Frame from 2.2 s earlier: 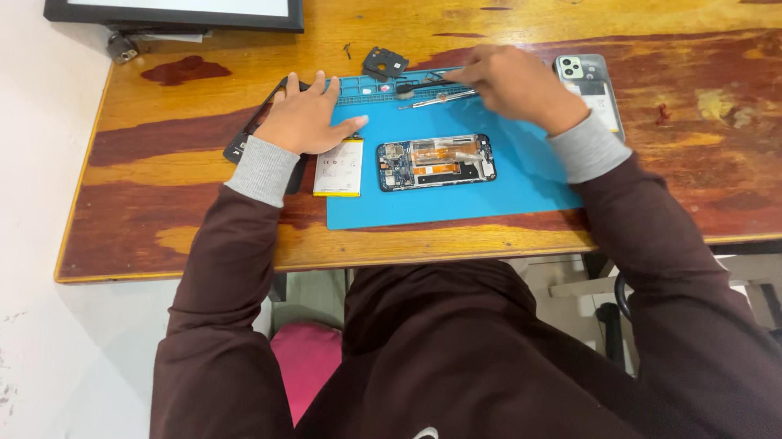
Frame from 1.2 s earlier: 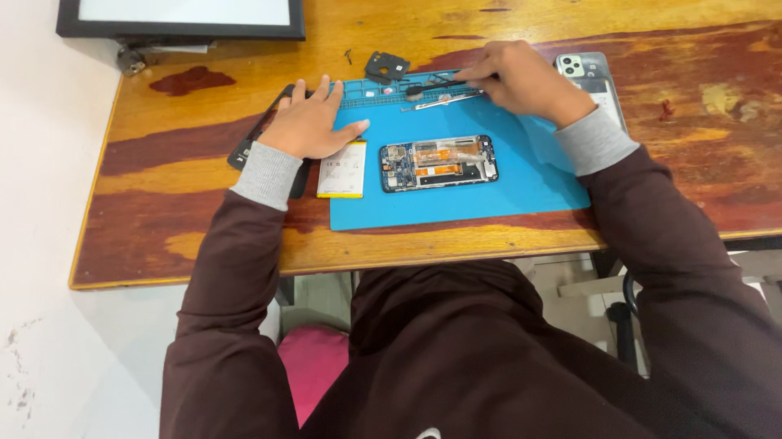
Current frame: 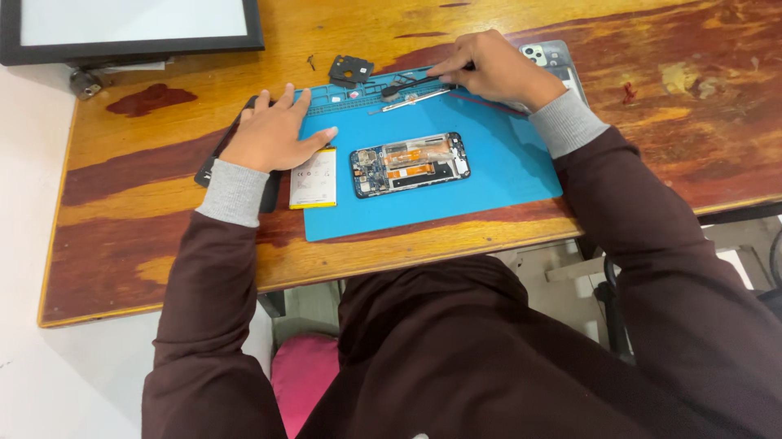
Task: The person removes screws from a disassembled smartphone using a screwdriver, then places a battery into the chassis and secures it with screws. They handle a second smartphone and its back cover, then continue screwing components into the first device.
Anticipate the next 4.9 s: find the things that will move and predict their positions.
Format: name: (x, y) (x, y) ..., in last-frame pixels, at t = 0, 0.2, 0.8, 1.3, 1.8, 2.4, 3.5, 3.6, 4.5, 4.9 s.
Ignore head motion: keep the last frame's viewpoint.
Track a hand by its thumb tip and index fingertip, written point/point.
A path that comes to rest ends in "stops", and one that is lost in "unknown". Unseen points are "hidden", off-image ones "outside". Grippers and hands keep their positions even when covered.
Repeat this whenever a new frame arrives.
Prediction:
black cleaning brush: (415, 83) (371, 104) (378, 92) (393, 88) (409, 84) (419, 80) (411, 91) (430, 83) (402, 88) (396, 95)
right hand: (442, 81)/(426, 71) (406, 104)/(383, 96) (409, 94)/(391, 84) (427, 87)/(410, 76) (442, 83)/(422, 74) (450, 79)/(436, 68) (447, 91)/(427, 80) (457, 81)/(444, 69) (435, 104)/(437, 95) (428, 103)/(429, 91)

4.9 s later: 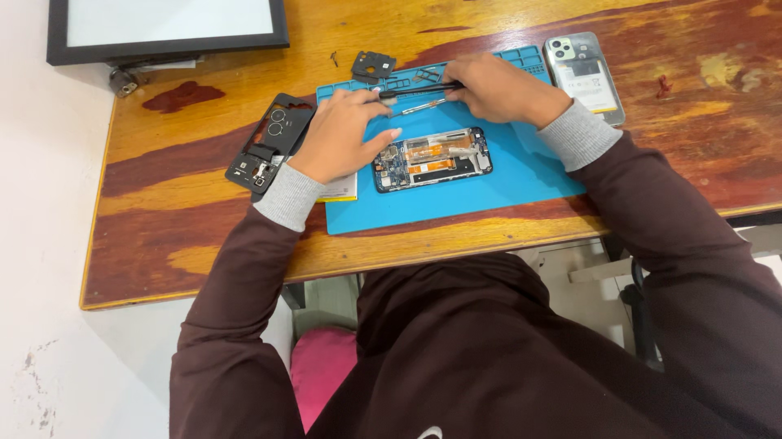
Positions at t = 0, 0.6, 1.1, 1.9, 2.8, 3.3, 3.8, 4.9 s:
black cleaning brush: (418, 90) (422, 71) (410, 89) (414, 98) (417, 94) (418, 96) (417, 102) hidden
slim silver metal tool: (425, 106) (412, 88) (411, 95) (413, 93) (415, 85) (416, 87) (417, 88) hidden
left hand: (395, 136)/(388, 112) (380, 86)/(376, 97) (383, 94)/(387, 87) (390, 111)/(389, 100) (399, 100)/(387, 98) (401, 106)/(390, 102) (394, 96)/(389, 96) (372, 73)/(371, 86)
right hand: (450, 98)/(451, 86) (438, 96)/(436, 70) (432, 103)/(428, 87) (436, 107)/(424, 83) (446, 88)/(435, 73) (449, 85)/(439, 75) (445, 94)/(437, 79) unknown

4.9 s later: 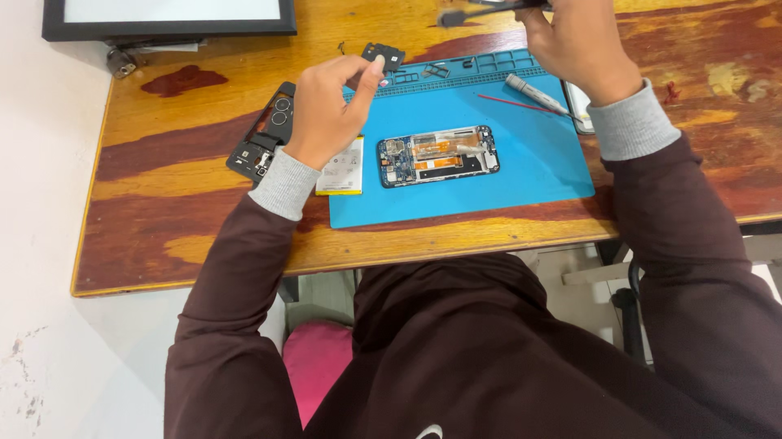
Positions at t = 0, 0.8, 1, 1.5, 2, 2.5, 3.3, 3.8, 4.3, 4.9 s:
black cleaning brush: hidden (475, 91) (473, 92) (467, 82) (464, 79) (462, 89) (454, 94) (446, 99) stops
slim silver metal tool: hidden (465, 101) (469, 89) (507, 106) (492, 101) (472, 97) hidden hidden hidden hidden
white battery with yellow edges: (342, 168) (342, 168) (342, 168) (342, 168) (341, 164) (346, 152) (439, 107) (452, 130) (453, 134) (453, 145)
left hand: (380, 65)/(377, 79) (417, 189)/(416, 134) (414, 187)/(415, 134) (414, 155)/(405, 112) (348, 188)/(339, 126) (352, 144)/(338, 128) (396, 106)/(398, 88) (414, 138)/(415, 112) (414, 139)/(419, 115) (421, 156)/(422, 128)

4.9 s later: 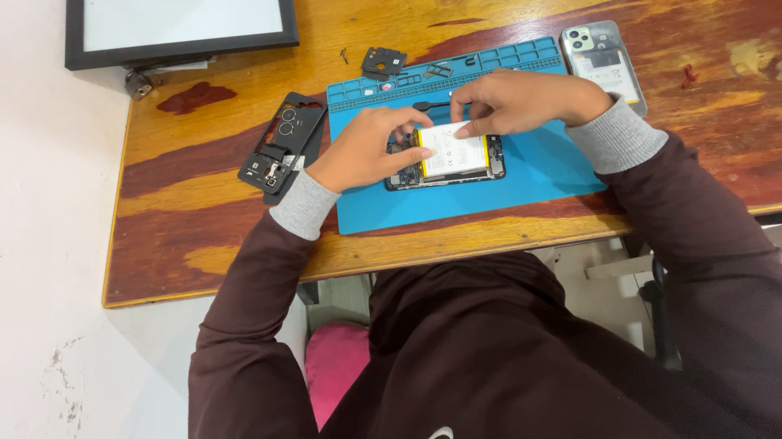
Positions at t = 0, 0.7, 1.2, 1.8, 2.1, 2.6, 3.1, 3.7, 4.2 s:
open black smartphone chassis: (445, 162) (446, 164) (447, 164) (449, 164) (450, 163) (438, 146) stops
left hand: (429, 156)/(429, 128) (431, 198)/(426, 143) (432, 199)/(429, 145) (434, 197)/(438, 146) (434, 197)/(438, 144) (428, 183)/(410, 133) (420, 190)/(393, 144) (420, 194)/(399, 151) (418, 195)/(403, 151)
right hand: (461, 138)/(460, 129) (462, 151)/(462, 139) (468, 171)/(471, 142) (474, 173)/(473, 139) (477, 184)/(468, 138) (469, 174)/(439, 119) (471, 177)/(448, 133) stops

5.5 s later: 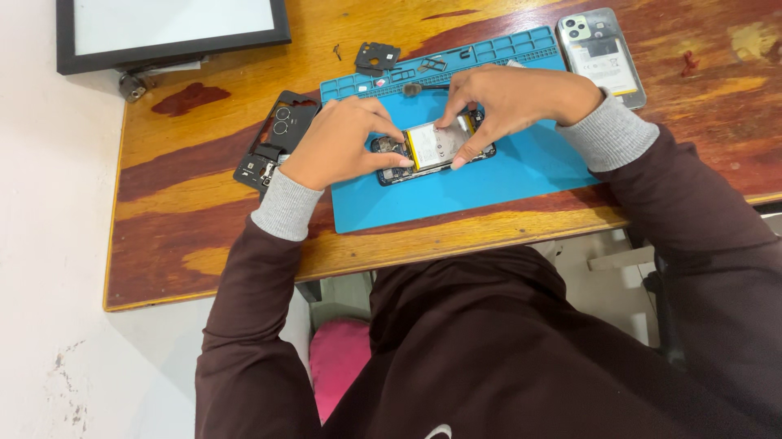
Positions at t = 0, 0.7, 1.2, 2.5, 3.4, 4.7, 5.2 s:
white battery with yellow edges: (440, 141) (442, 142) (439, 147) (442, 147) (444, 142) (453, 154) (441, 167)
open black smartphone chassis: (433, 146) (436, 147) (432, 152) (435, 149) (440, 146) (438, 158) (431, 168)
left hand: (408, 169)/(398, 145) (404, 174)/(401, 144) (406, 168)/(402, 143) (409, 168)/(399, 141) (428, 184)/(400, 143) (459, 208)/(462, 163) (451, 203)/(461, 176)
right hand: (462, 171)/(446, 129) (461, 169)/(447, 126) (433, 186)/(419, 138) (434, 181)/(418, 145) (460, 162)/(476, 133) (537, 53)/(553, 34) (577, 58)/(632, 37)

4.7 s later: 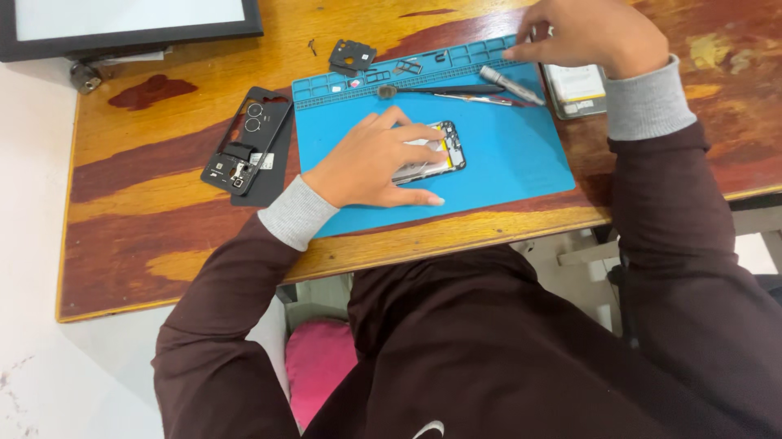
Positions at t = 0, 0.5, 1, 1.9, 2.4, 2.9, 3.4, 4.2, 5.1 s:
white battery with yellow edges: (430, 154) (418, 167) (415, 167) (388, 110) stops
open black smartphone chassis: (415, 157) (408, 168) (405, 168) (378, 114) stops
smartphone with pale green camera module: (575, 80) (572, 67) (574, 68) (439, 175) stops
translucent phone back cover: (575, 80) (572, 67) (574, 68) (439, 175) (438, 171) (437, 168) (434, 169) (442, 163) (464, 127)
left hand: (436, 208)/(439, 163) (429, 203)/(438, 176) (416, 201)/(423, 144) (388, 127)/(380, 88) (406, 147)/(403, 106) (407, 207)/(382, 150) (404, 212)/(387, 149) (407, 208)/(394, 144) (406, 206)/(381, 167)
right hand: (510, 55)/(526, 36) (548, 61)/(599, 42) (535, 61)/(580, 43) (450, 197)/(407, 146) (451, 187)/(426, 141) (492, 181)/(467, 125) (490, 174)/(465, 132) (474, 185)/(457, 127) (468, 132)/(474, 121)

